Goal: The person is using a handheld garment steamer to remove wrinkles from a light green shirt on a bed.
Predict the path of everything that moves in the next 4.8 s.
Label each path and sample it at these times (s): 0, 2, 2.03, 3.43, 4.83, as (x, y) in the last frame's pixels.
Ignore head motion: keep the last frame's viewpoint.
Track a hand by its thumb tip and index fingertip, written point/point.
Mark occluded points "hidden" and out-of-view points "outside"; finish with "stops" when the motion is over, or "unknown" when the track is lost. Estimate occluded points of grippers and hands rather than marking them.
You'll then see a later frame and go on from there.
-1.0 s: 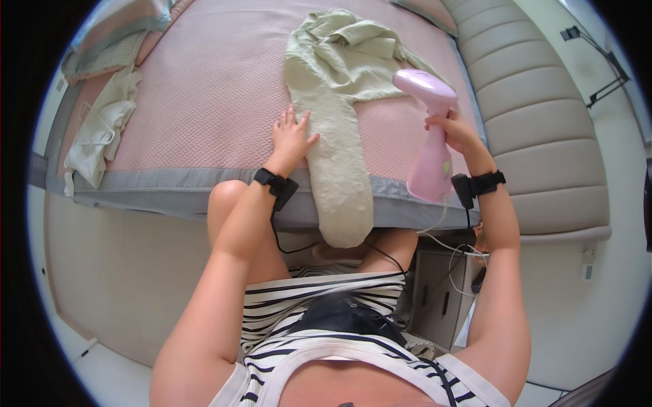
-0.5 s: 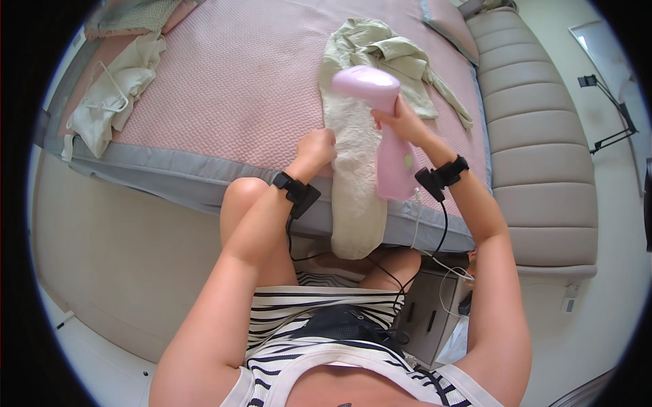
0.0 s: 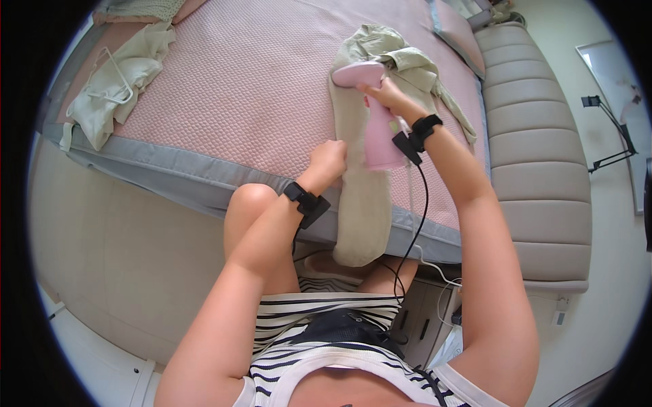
pink handheld garment steamer: (377, 115) (352, 117) (352, 118) (346, 119) (377, 138)
light green shirt: (357, 107) (364, 96) (365, 97) (363, 101) (357, 112)
left hand: (342, 164)/(340, 158) (325, 161)/(325, 154) (325, 161)/(324, 153) (321, 158)/(322, 152) (327, 159)/(323, 156)
right hand: (357, 88)/(364, 89) (346, 100)/(353, 93) (346, 100)/(353, 93) (341, 101)/(351, 95) (370, 116)/(374, 110)

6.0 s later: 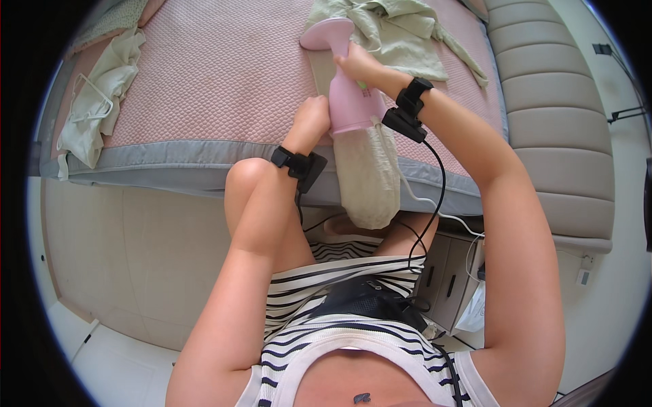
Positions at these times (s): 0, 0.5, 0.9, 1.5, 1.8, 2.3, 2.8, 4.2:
pink handheld garment steamer: (346, 78) (348, 70) (379, 123) (363, 105) (355, 91) (348, 75) (361, 62) (356, 99)
light green shirt: (354, 51) (358, 51) (356, 50) (364, 56) (362, 54) (348, 56) (339, 59) (360, 59)
left hand: (324, 113)/(324, 110) (325, 119)/(324, 119) (332, 119)/(327, 116) (328, 127)/(325, 124) (328, 128)/(327, 123) (328, 129)/(327, 126) (328, 131)/(326, 126) (329, 171)/(326, 162)
right hand: (336, 57)/(346, 51) (340, 47)/(348, 41) (366, 97)/(368, 85) (351, 83)/(358, 74) (343, 71)/(352, 62) (335, 54)/(345, 48) (348, 44)/(356, 39) (343, 75)/(353, 67)

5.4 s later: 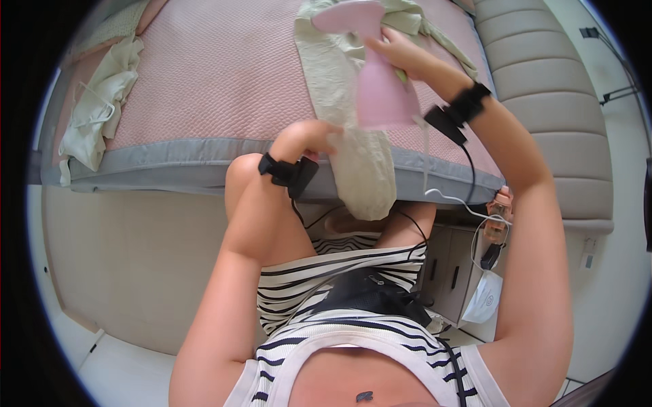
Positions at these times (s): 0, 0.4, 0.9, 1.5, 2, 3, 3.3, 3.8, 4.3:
pink handheld garment steamer: (378, 66) (407, 151) (383, 125) (374, 97) (395, 103) (377, 117) (371, 100) (362, 82) (399, 129)
light green shirt: (341, 59) (358, 66) (351, 58) (349, 70) (346, 67) (356, 51) (344, 75) (341, 63) (349, 54)
left hand: (333, 149)/(342, 130) (363, 184)/(378, 176) (354, 189)/(374, 171) (358, 189)/(390, 171) (366, 188)/(395, 173) (370, 191)/(392, 171) (370, 192)/(397, 175) (370, 193)/(397, 174) (375, 178)/(388, 164)
right hand: (366, 43)/(374, 37) (401, 128)/(402, 116) (374, 102)/(383, 100) (366, 69)/(377, 69) (387, 74)/(392, 73) (364, 89)/(377, 86) (358, 71)/(373, 70) (350, 54)/(367, 57) (383, 98)/(390, 97)

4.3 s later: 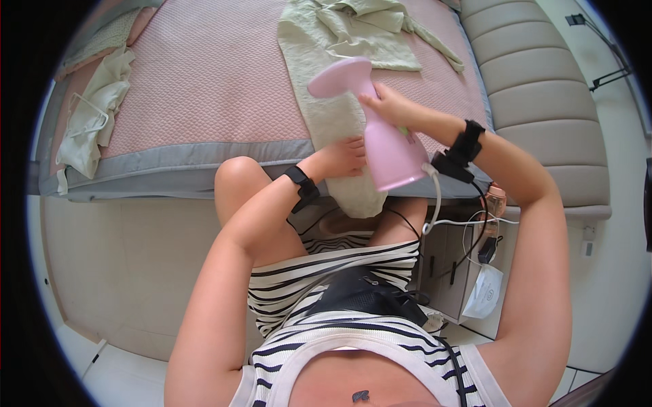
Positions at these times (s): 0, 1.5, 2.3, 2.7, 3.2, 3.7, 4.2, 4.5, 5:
pink handheld garment steamer: (378, 124) (333, 95) (316, 72) (310, 67) (348, 77) (367, 147) (354, 120) (345, 102) (335, 81)
light green shirt: (326, 56) (312, 75) (299, 64) (293, 64) (317, 67) (324, 66) (320, 57) (317, 78) (311, 65)
right hand: (360, 95)/(367, 94) (315, 71)/(328, 66) (299, 46)/(314, 48) (296, 41)/(312, 42) (329, 48)/(343, 52) (349, 120)/(361, 113) (337, 94)/(354, 89) (329, 74)/(344, 73) (317, 54)/(336, 57)

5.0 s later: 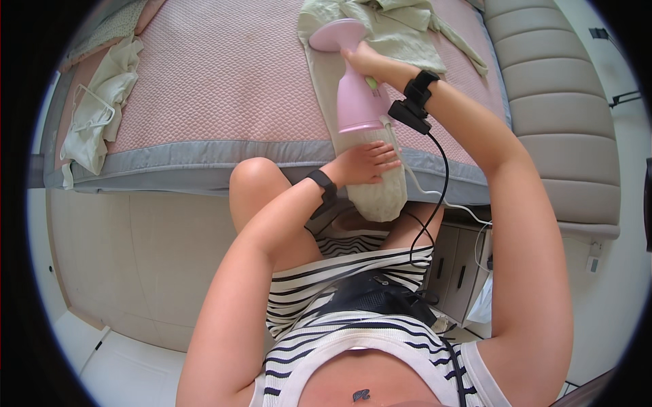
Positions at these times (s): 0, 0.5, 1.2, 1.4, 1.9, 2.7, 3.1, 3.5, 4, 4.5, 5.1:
pink handheld garment steamer: (356, 78) (348, 63) (414, 159) (408, 157) (394, 134) (386, 113) (374, 100) (367, 90) (384, 94) (388, 162) (364, 121)
light green shirt: (331, 61) (327, 53) (357, 59) (356, 60) (353, 57) (347, 49) (341, 64) (344, 65) (341, 65) (349, 66) (342, 51)
left hand: (378, 180)/(398, 163) (377, 181)/(398, 163) (380, 178)/(391, 163) (377, 178)/(386, 163) (379, 179)/(383, 167) (377, 181)/(390, 166) (377, 182)/(400, 165) (377, 181)/(400, 163) (380, 181)/(399, 166) (376, 181)/(379, 173) (386, 185)/(403, 164)
right hand: (338, 50)/(356, 53) (336, 37)/(350, 44) (405, 136)/(411, 109) (396, 135)/(402, 110) (384, 109)/(391, 89) (375, 85)/(384, 70) (366, 73)/(380, 64) (360, 62)/(379, 56) (377, 64)/(390, 68) (369, 138)/(380, 126) (345, 95)/(361, 90)

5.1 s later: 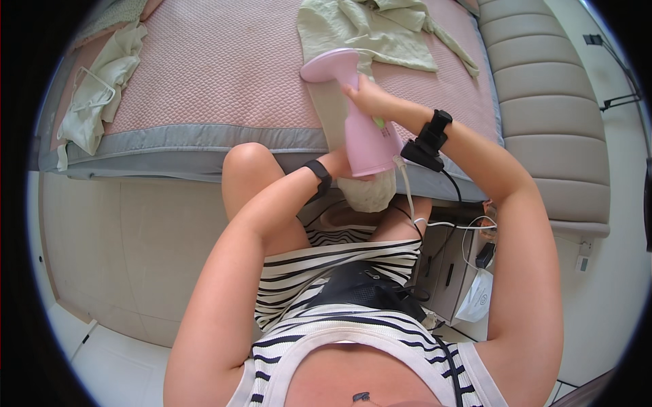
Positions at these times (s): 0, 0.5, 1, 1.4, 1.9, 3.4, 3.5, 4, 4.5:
pink handheld garment steamer: (359, 114) (349, 87) (342, 73) (334, 65) (395, 50) (477, 182) (473, 178) (465, 175) (498, 205)
light green shirt: (341, 45) (330, 62) (325, 56) (318, 55) (351, 46) (365, 22) (360, 21) (392, 24) (392, 24)
left hand: (377, 177)/(394, 157) (373, 180)/(395, 164) (373, 181)/(393, 164) (372, 182)/(393, 165) (374, 164)/(394, 154) (317, 11)/(316, 1) (311, 13)/(310, 2) (348, 86)/(366, 73) (451, 67)/(461, 58)
right hand: (342, 87)/(357, 84) (332, 59)/(347, 62) (323, 46)/(340, 51) (318, 39)/(335, 44) (407, 22)/(407, 24) (482, 184)/(482, 175) (478, 181)/(478, 172) (472, 176)/(472, 165) (507, 207)/(508, 191)

